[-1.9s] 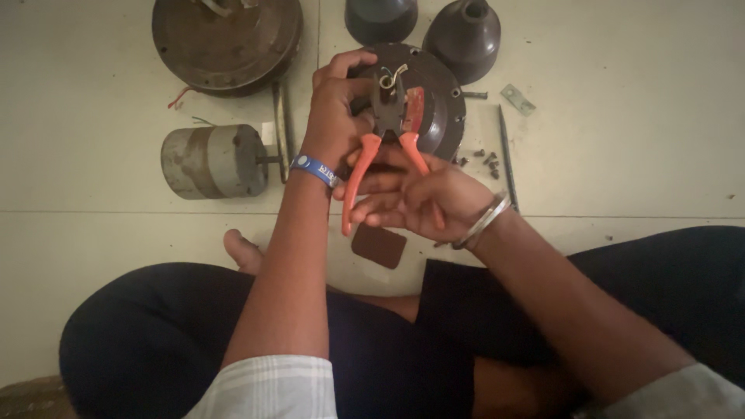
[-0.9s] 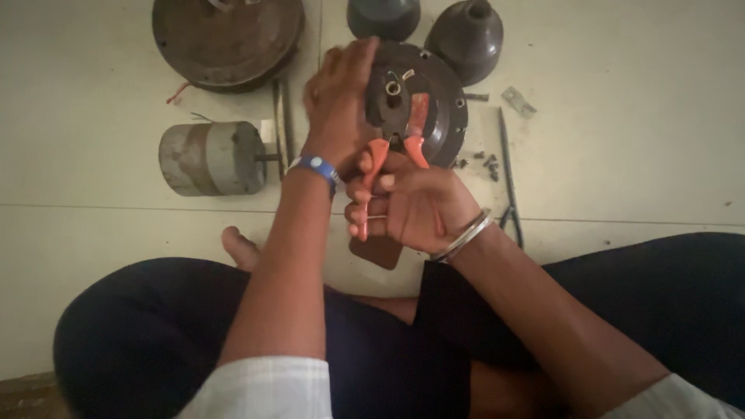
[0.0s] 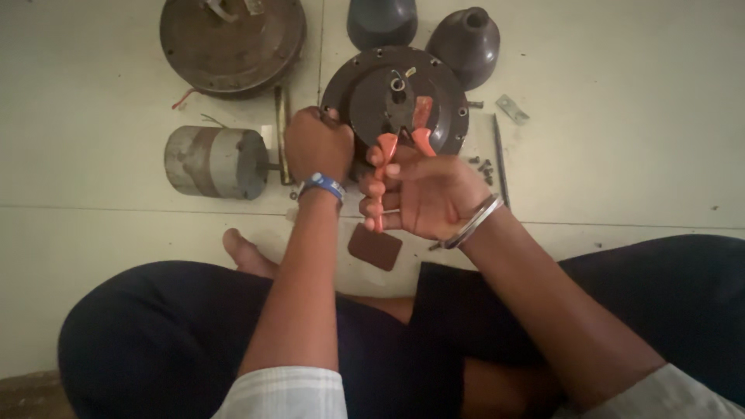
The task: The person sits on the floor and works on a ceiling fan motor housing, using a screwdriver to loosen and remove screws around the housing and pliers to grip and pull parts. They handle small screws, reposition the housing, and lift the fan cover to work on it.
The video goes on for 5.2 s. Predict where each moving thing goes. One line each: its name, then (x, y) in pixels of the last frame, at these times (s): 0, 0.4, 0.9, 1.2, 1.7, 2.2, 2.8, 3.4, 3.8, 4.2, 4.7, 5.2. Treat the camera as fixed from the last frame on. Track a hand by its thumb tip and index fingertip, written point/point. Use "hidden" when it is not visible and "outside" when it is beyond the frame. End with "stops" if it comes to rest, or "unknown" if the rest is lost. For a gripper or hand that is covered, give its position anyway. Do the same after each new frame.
orange-handled pliers: (403, 137) (412, 147) (418, 162) (415, 163) (411, 156) (408, 152) (411, 155) (381, 195) (371, 187) (383, 174) (380, 175) (395, 165)
dark fan motor housing with red label: (395, 114) (397, 123) (397, 138) (394, 137) (392, 132) (385, 132) (390, 132) (365, 165) (361, 158) (373, 142) (372, 147) (384, 135)
left hand: (333, 113)/(330, 123) (344, 88)/(335, 96) (367, 81)/(334, 90) (336, 137)/(333, 129) (357, 73)/(332, 64) (323, 106)/(319, 97) (353, 73)/(334, 65) (394, 102)/(380, 89) (317, 130)/(316, 123) (359, 78)/(347, 70) (341, 115)/(322, 107) (368, 64)/(348, 57)
right hand: (397, 172)/(381, 162) (411, 185)/(393, 179) (426, 201)/(381, 163) (425, 199)/(376, 168) (421, 193)/(399, 183) (422, 184)/(395, 175) (421, 191)/(397, 178) (396, 235)/(376, 231) (380, 237)/(356, 215) (395, 218)/(371, 201) (384, 202)/(362, 202) (409, 201)/(377, 188)

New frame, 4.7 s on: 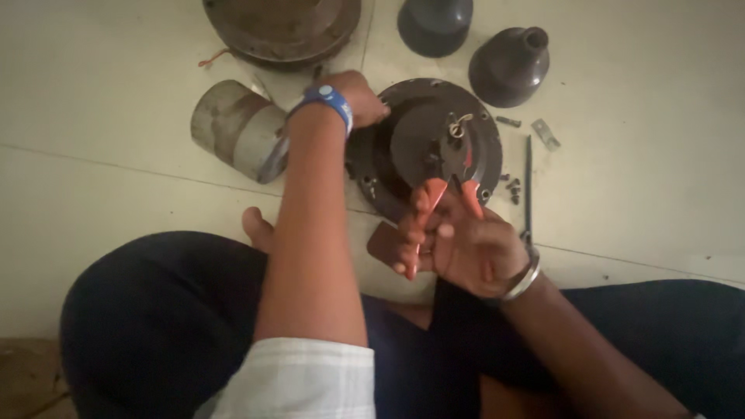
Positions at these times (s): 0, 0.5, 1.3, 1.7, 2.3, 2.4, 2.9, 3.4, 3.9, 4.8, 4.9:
orange-handled pliers: (453, 184) (466, 175) (484, 160) (481, 168) (492, 164) (491, 166) (495, 161) (491, 153) (491, 166) (493, 155) (494, 153)
dark fan motor housing with red label: (426, 151) (442, 141) (446, 131) (448, 144) (455, 138) (453, 138) (457, 131) (460, 126) (460, 137) (461, 125) (460, 126)
left hand: (387, 111)/(365, 98) (429, 65)/(407, 53) (403, 73)/(380, 45) (411, 76)/(397, 65) (434, 60)/(423, 53) (432, 66)/(409, 62) (418, 64)/(388, 49) (427, 58)/(412, 61) (450, 59)/(445, 59) (418, 38)/(397, 35) (410, 70)/(391, 62)
right hand: (454, 212)/(424, 208) (476, 215)/(439, 195) (497, 200)/(449, 173) (497, 214)/(454, 196) (520, 207)/(471, 200) (517, 208)/(468, 197) (520, 205)/(469, 187) (506, 205)/(460, 174) (511, 203)/(473, 197) (506, 199)/(467, 178) (503, 199)/(466, 176)

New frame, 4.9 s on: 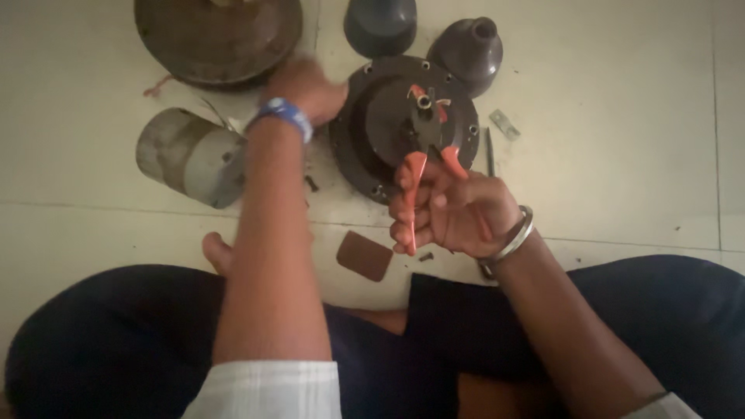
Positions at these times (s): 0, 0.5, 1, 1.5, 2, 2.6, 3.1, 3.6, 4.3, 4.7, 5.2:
orange-handled pliers: (433, 156) (434, 164) (456, 164) (461, 165) (441, 190) (443, 173) (429, 178) (426, 177) (556, 143) (531, 151) (530, 153)
dark fan motor housing with red label: (404, 129) (401, 138) (408, 137) (423, 135) (403, 161) (412, 144) (403, 146) (404, 145) (400, 146) (399, 144) (389, 142)
left hand: (352, 76)/(333, 70) (368, 73)/(350, 71) (355, 74)/(328, 93) (368, 93)/(346, 94) (374, 84)/(351, 94) (344, 98)/(332, 98) (370, 66)/(367, 60) (360, 67)/(368, 69) (384, 104)/(395, 106) (402, 139)/(391, 114) (388, 126)/(390, 112)
right hand: (447, 203)/(409, 183) (458, 207)/(410, 193) (484, 227)/(426, 192) (488, 197)/(421, 172) (469, 249)/(415, 226) (464, 236)/(418, 204) (456, 230)/(402, 209) (444, 235)/(391, 188) (544, 166)/(557, 175) (516, 173)/(546, 174) (393, 138)/(410, 108)

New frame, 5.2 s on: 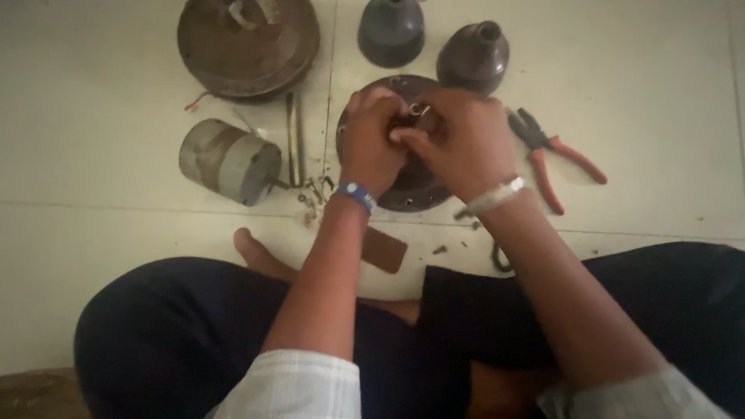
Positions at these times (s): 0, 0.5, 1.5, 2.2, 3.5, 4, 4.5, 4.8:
orange-handled pliers: (544, 148) (544, 148) (536, 144) (538, 144) (545, 141) (427, 180) (422, 165) (421, 160)
dark fan motor housing with red label: (403, 143) (403, 143) (407, 137) (412, 136) (415, 137) (418, 134) (418, 132) (414, 128)
left hand: (402, 129)/(403, 116) (414, 131)/(419, 109) (419, 132)/(398, 119) (398, 127)/(401, 110) (398, 118)/(407, 105) (396, 112)/(413, 101) (394, 123)/(409, 109) (407, 133)/(411, 106)
right hand: (405, 139)/(421, 110) (406, 120)/(403, 108) (537, 167)/(561, 126) (528, 176)/(554, 134) (553, 135)/(529, 163) (433, 201)/(411, 190) (438, 201)/(410, 181) (433, 192)/(404, 175)

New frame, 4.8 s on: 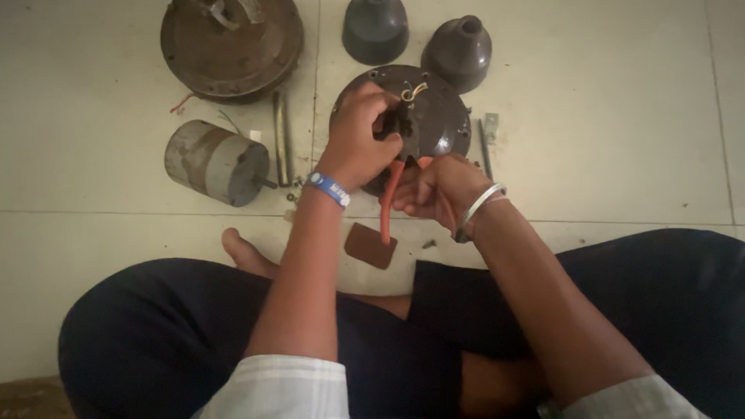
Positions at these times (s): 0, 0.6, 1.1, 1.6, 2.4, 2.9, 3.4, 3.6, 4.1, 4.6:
orange-handled pliers: (411, 163) (404, 161) (402, 152) (412, 154) (417, 146) (406, 150) (402, 147) (402, 146) (399, 147) (392, 147)
dark fan motor housing with red label: (402, 130) (402, 129) (406, 124) (420, 122) (417, 116) (411, 123) (413, 127) (418, 119) (415, 120) (408, 119)
left hand: (395, 135)/(398, 108) (402, 133)/(396, 104) (400, 135)/(403, 98) (430, 86)/(409, 90) (423, 85)/(410, 92) (410, 95)/(410, 87) (414, 91)/(405, 90) (413, 90)/(409, 87) (410, 89)/(401, 90) (399, 109)/(392, 89)
right hand: (424, 195)/(394, 178) (420, 209)/(367, 184) (404, 202)/(366, 178) (407, 203)/(367, 173) (441, 190)/(390, 178) (429, 180)/(376, 162) (411, 197)/(367, 154) (402, 199)/(361, 152) (412, 199)/(360, 157) (400, 200)/(354, 156)

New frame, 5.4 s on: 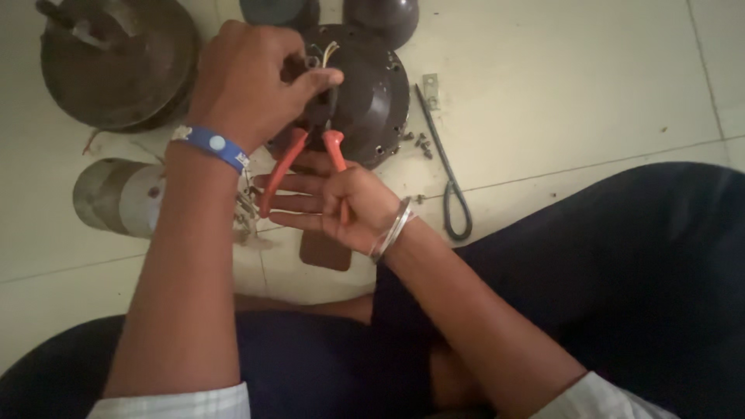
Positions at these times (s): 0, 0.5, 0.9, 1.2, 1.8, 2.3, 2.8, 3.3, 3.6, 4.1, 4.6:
orange-handled pliers: (317, 136) (310, 139) (312, 140) (312, 143) (309, 140) (327, 132) (478, 76) (522, 58) (516, 63) (507, 66) (507, 66)
dark fan motor housing with red label: (340, 98) (334, 94) (332, 95) (327, 93) (326, 90) (321, 90) (320, 89) (324, 89) (322, 91) (322, 99) (328, 104)
left hand: (335, 74)/(297, 74) (312, 62)/(289, 62) (319, 62)/(303, 60) (313, 59)/(298, 54) (310, 56)/(301, 51) (307, 63)/(313, 42) (311, 52)/(320, 39) (313, 54)/(320, 42) (306, 54)/(314, 45) (316, 60)/(305, 48) (257, 80)/(242, 58)
right hand: (324, 205)/(281, 153) (304, 211)/(269, 146) (315, 213)/(279, 149) (321, 206)/(285, 148) (328, 205)/(288, 153) (351, 179)/(326, 153) (479, 99)/(500, 107) (517, 52)/(540, 65) (499, 97)/(540, 63) (401, 137)/(382, 71) (403, 136)/(385, 77)

